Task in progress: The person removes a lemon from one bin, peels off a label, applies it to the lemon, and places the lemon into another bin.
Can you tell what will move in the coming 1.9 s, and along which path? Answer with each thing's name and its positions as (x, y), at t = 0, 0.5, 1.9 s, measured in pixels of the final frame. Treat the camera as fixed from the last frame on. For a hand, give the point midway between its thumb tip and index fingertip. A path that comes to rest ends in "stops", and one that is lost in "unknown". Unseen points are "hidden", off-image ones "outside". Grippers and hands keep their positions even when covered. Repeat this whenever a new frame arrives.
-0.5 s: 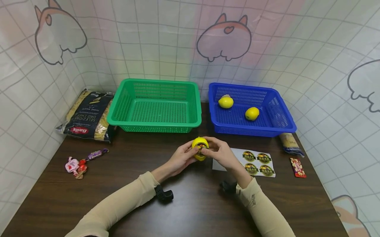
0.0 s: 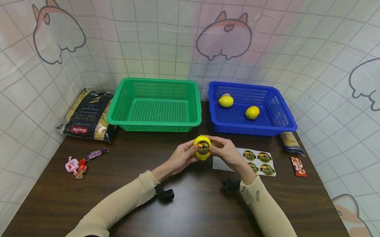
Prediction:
yellow lemon with round sticker: (202, 147) (207, 146) (223, 100)
left hand: (201, 141) (205, 139) (214, 122)
right hand: (204, 140) (204, 141) (219, 98)

